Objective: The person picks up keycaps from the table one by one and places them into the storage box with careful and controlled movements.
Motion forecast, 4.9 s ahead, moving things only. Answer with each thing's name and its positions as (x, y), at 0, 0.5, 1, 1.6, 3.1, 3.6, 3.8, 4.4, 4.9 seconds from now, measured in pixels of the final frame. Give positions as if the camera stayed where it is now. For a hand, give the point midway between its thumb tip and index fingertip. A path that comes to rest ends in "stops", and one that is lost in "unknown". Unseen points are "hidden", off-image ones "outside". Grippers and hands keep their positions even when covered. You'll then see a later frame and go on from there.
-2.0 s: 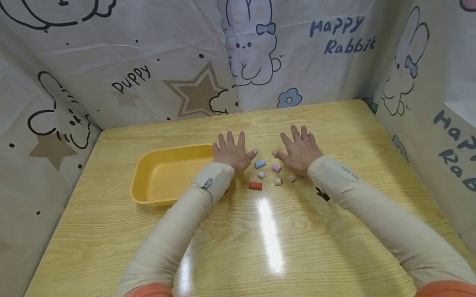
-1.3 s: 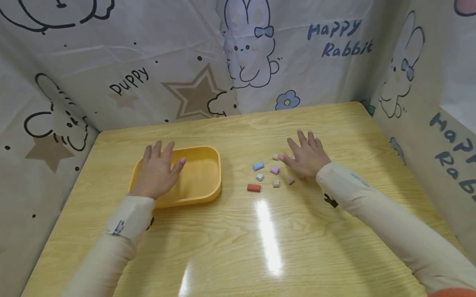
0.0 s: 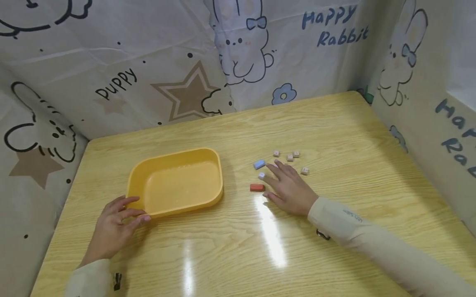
red keycap: (257, 187) (256, 187) (260, 185) (228, 161) (206, 169) stops
right hand: (259, 184) (255, 189) (257, 184) (229, 162) (242, 149) (256, 156) (254, 161) (257, 166) (256, 162)

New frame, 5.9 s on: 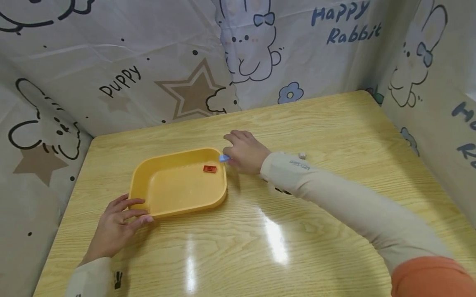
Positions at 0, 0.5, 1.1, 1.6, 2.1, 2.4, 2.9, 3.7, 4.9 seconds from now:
blue keycap: (225, 158) (202, 168) (207, 176) stops
beige keycap: hidden (296, 159) (296, 159) (296, 159) (296, 159) (296, 159) (297, 159) (293, 156) (219, 157)
right hand: (222, 158) (201, 168) (212, 164) (245, 151) (280, 144) (290, 148) (289, 158) (286, 156) (217, 158)

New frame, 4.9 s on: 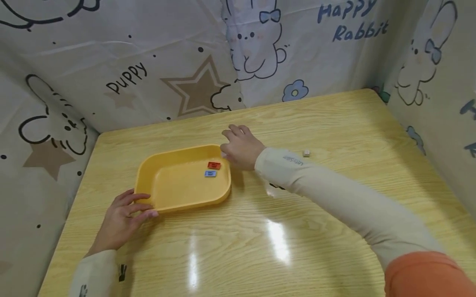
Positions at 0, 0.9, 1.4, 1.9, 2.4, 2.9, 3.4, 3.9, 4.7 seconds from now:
beige keycap: (224, 154) (215, 192) stops
beige keycap: (306, 153) (306, 153) hidden hidden hidden (307, 153) (307, 153) (301, 150) (249, 151)
right hand: (221, 155) (215, 158) (238, 146) (274, 139) (294, 145) (299, 154) (299, 155) (293, 152) (243, 151)

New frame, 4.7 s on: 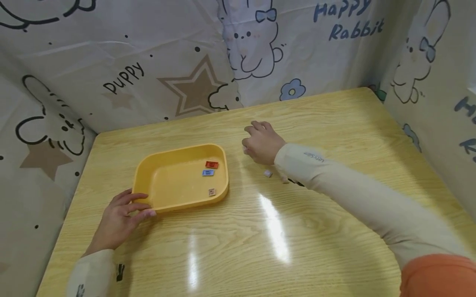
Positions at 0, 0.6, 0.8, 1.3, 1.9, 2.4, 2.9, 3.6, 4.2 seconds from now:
beige keycap: (246, 150) (208, 163) (212, 170) (220, 187) stops
pink keycap: (283, 165) (283, 165) (283, 165) (283, 165) (283, 165) (283, 165) (283, 163) (281, 160) (243, 152)
right hand: (241, 150) (207, 165) (206, 166) (223, 151) (260, 146) (277, 155) (277, 162) (274, 157) (238, 153)

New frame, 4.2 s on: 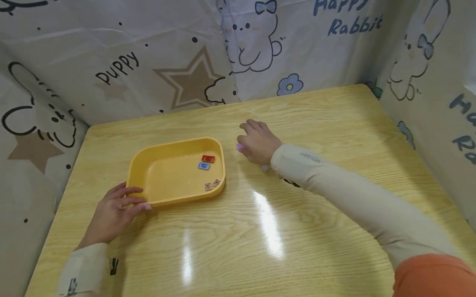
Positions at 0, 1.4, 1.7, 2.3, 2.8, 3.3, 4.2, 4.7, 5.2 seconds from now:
pink keycap: (240, 147) (216, 176) stops
beige keycap: (309, 164) (309, 164) (309, 164) (309, 164) (310, 163) (307, 158) (217, 154) (210, 163) (202, 172)
right hand: (236, 148) (224, 145) (245, 141) (295, 147) (301, 162) (298, 158) (214, 154) (196, 163) (193, 165)

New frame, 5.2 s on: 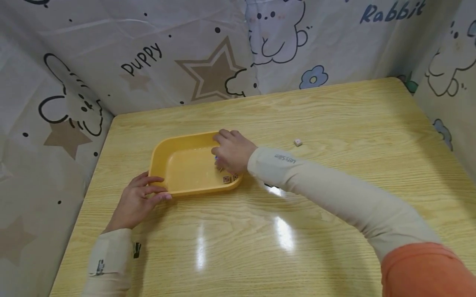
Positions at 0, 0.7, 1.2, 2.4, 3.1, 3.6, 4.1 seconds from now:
beige keycap: (318, 167) (318, 167) (318, 167) (318, 165) (289, 146) (241, 148) hidden
right hand: (212, 159) (259, 140) (299, 146) (311, 164) (282, 148) (237, 147) (219, 153)

